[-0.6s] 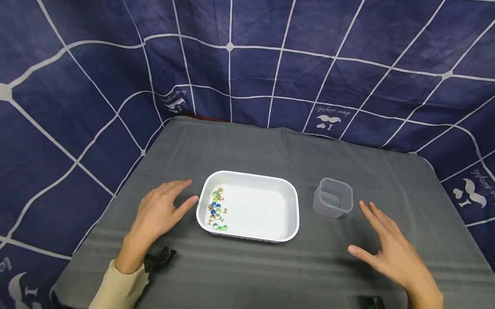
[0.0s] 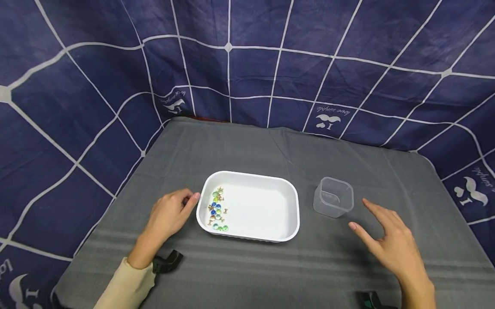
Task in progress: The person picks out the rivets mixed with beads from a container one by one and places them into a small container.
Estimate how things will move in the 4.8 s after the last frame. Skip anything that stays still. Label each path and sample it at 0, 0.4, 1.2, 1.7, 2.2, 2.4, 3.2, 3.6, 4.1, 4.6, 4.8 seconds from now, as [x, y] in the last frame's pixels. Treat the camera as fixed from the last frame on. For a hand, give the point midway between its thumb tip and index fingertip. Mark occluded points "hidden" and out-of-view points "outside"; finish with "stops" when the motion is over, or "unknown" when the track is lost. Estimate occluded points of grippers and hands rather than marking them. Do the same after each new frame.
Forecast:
right hand: [357, 216] [355, 211] [345, 204] [336, 200] [330, 196] [325, 194] [304, 189] [293, 194] [284, 191] [279, 186] [278, 183]

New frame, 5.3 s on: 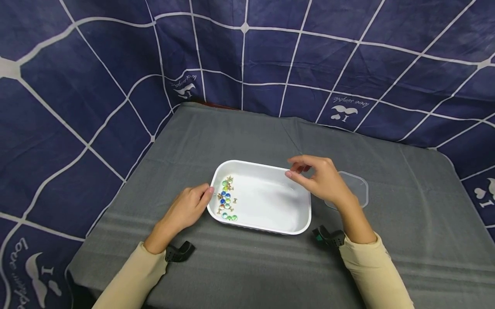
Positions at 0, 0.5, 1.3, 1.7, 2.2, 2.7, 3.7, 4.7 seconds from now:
right hand: [286, 171] [280, 166] [264, 163] [255, 163] [247, 167] [239, 169] [231, 193] [230, 203]

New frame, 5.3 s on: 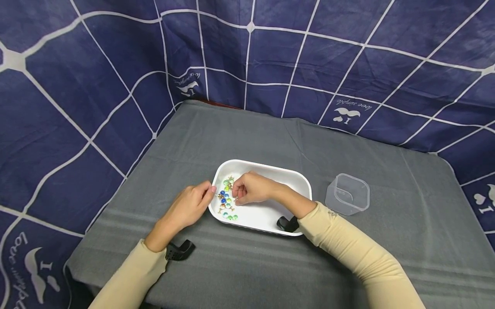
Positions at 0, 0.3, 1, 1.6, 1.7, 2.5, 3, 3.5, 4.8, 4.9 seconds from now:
small gold rivet: [236, 200] [237, 199] [237, 198] [240, 196] [241, 195] [244, 188] [247, 184] [254, 180] [286, 166] [289, 166]
right hand: [233, 204] [233, 203] [236, 203] [240, 198] [240, 197] [244, 191] [245, 187] [253, 181] [285, 167] [288, 167]

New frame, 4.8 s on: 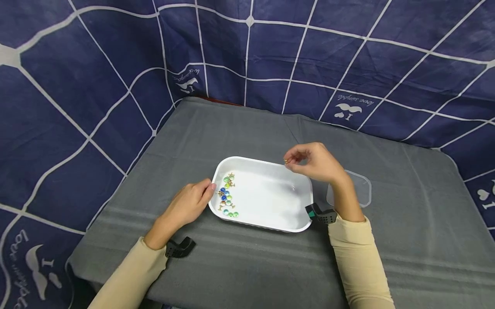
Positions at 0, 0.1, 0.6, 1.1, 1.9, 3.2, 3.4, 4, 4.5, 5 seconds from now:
small gold rivet: [286, 163] [290, 162] [303, 160] [318, 158] [346, 157] [370, 166] hidden hidden hidden hidden
right hand: [285, 164] [289, 164] [304, 162] [319, 162] [348, 159] [374, 168] [374, 167] [367, 163] [351, 159] [325, 154]

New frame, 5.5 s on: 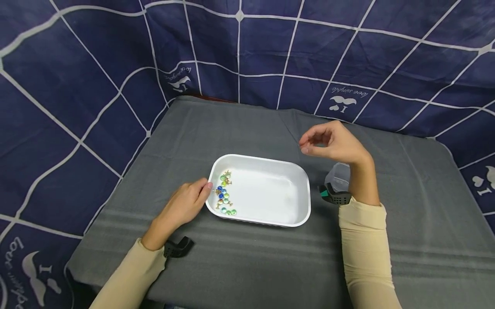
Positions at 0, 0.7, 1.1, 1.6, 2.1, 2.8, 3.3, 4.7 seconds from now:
right hand: [301, 148] [266, 157] [254, 163] [240, 165] [233, 172] [229, 184] [229, 191] [229, 207]

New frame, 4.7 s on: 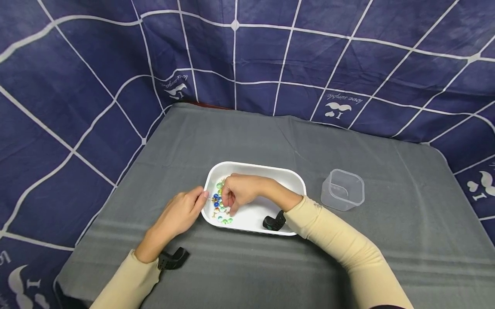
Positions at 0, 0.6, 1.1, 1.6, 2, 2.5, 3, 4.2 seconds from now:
small gold rivet: hidden hidden [223, 210] [224, 210] [224, 210] [224, 206] [224, 200] [250, 179]
right hand: [225, 215] [224, 216] [223, 215] [223, 214] [224, 214] [224, 208] [223, 202] [251, 185]

